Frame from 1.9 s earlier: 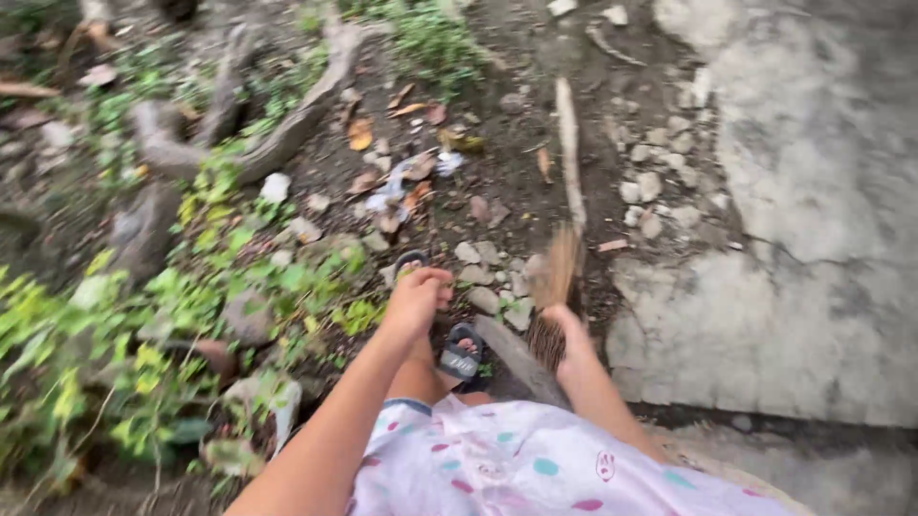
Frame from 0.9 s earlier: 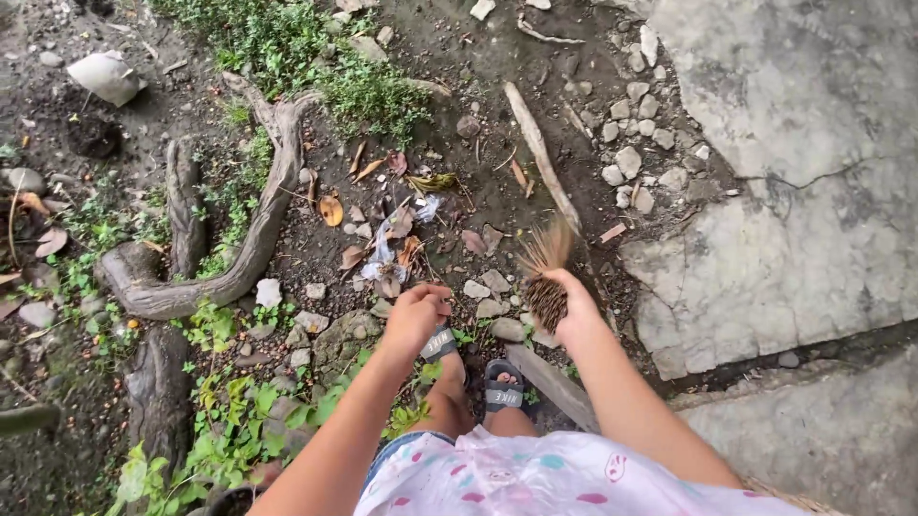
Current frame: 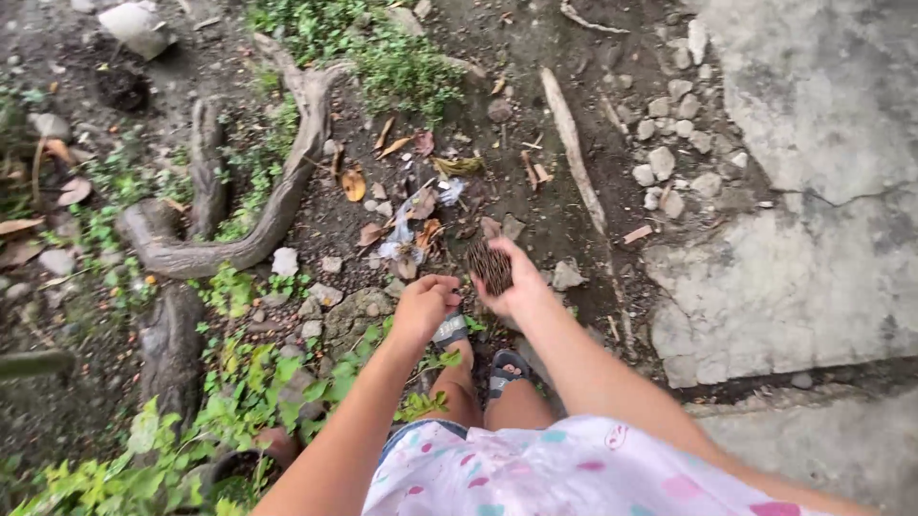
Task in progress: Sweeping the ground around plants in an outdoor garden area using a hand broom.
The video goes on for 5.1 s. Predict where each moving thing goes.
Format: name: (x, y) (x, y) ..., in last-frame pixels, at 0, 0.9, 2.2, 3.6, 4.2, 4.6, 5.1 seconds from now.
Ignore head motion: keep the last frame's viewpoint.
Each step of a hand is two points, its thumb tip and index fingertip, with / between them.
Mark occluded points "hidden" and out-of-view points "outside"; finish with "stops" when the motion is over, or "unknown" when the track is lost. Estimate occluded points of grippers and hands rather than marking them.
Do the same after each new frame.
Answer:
stick hand broom: (489, 261) (414, 293) (470, 119) (410, 147) (323, 119) (315, 72) (306, 45)
left hand: (441, 288)/(456, 285) (367, 307)/(382, 297) (466, 281)/(474, 266) (293, 254)/(309, 239) (276, 215)/(290, 199) (301, 200)/(312, 185) (340, 176)/(347, 163)
right hand: (494, 240)/(484, 254) (429, 292)/(433, 301) (546, 157)/(529, 134) (422, 114)/(413, 132) (359, 145)/(369, 162) (334, 47)/(340, 64) (355, 68)/(367, 90)

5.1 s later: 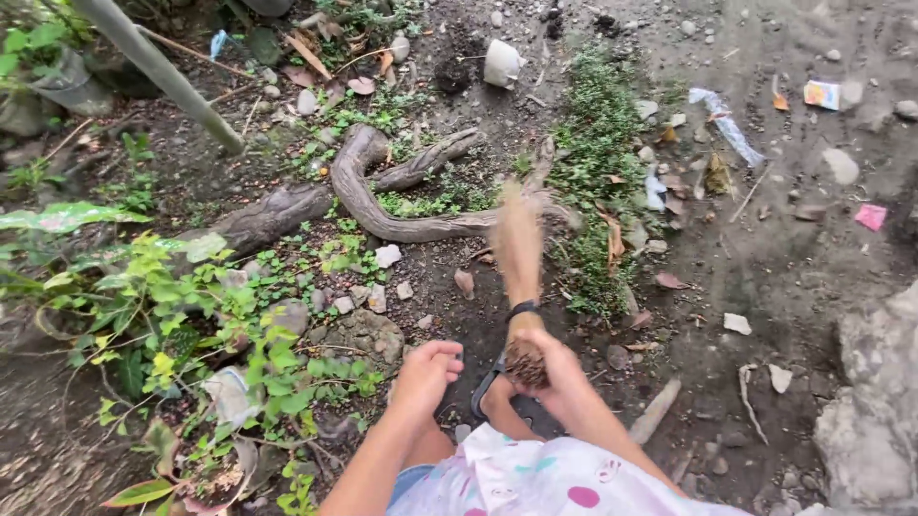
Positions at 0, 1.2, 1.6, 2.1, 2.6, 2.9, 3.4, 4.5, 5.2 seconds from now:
stick hand broom: (522, 284) (508, 272) (651, 245) (675, 288) (710, 269) (667, 301) (734, 161) (710, 214) (703, 279)
left hand: (443, 357)/(457, 352) (471, 309)/(486, 303) (505, 299)/(522, 293) (549, 263)/(566, 263) (646, 189)/(658, 200) (614, 115)/(622, 130) (566, 75)/(578, 92) (661, 90)/(666, 109) (678, 152)/(676, 171)
right hand: (525, 332)/(518, 341) (530, 269)/(521, 275) (639, 276)/(624, 282) (691, 307)/(678, 313) (680, 316)/(658, 316) (625, 286)/(615, 289) (692, 220)/(670, 224) (663, 248)/(643, 253) (685, 286)/(668, 290)

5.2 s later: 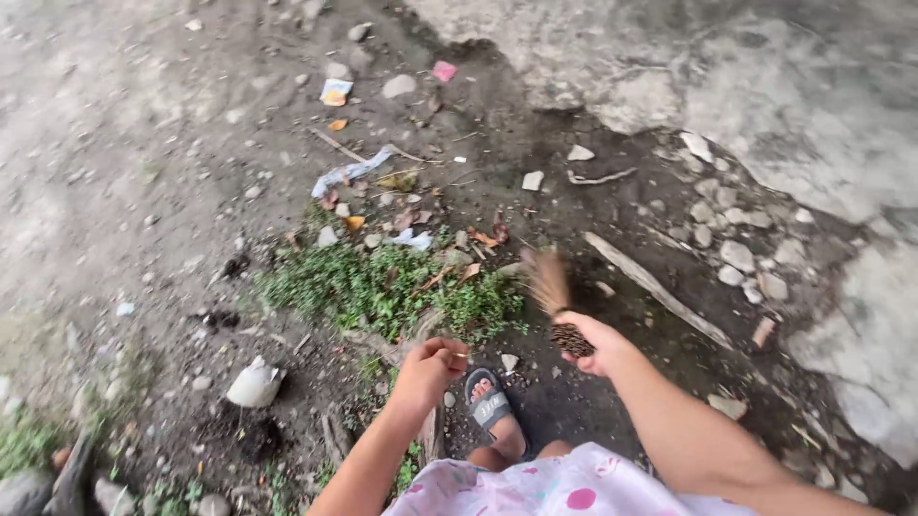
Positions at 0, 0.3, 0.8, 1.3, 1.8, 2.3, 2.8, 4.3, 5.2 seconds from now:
stick hand broom: (555, 301) (581, 283) (641, 331) (699, 280) outside outside outside outside outside
left hand: (450, 350)/(467, 350) (510, 301)/(528, 307) (468, 307)/(487, 308) (592, 259)/(606, 259) (806, 236)/(823, 241) (819, 207)/(829, 207) (823, 224)/(830, 227) outside outside
right hand: (564, 319)/(566, 333) (614, 341)/(613, 352) (640, 324)/(637, 336) (767, 348)/(756, 365) outside/(914, 334) outside outside outside outside

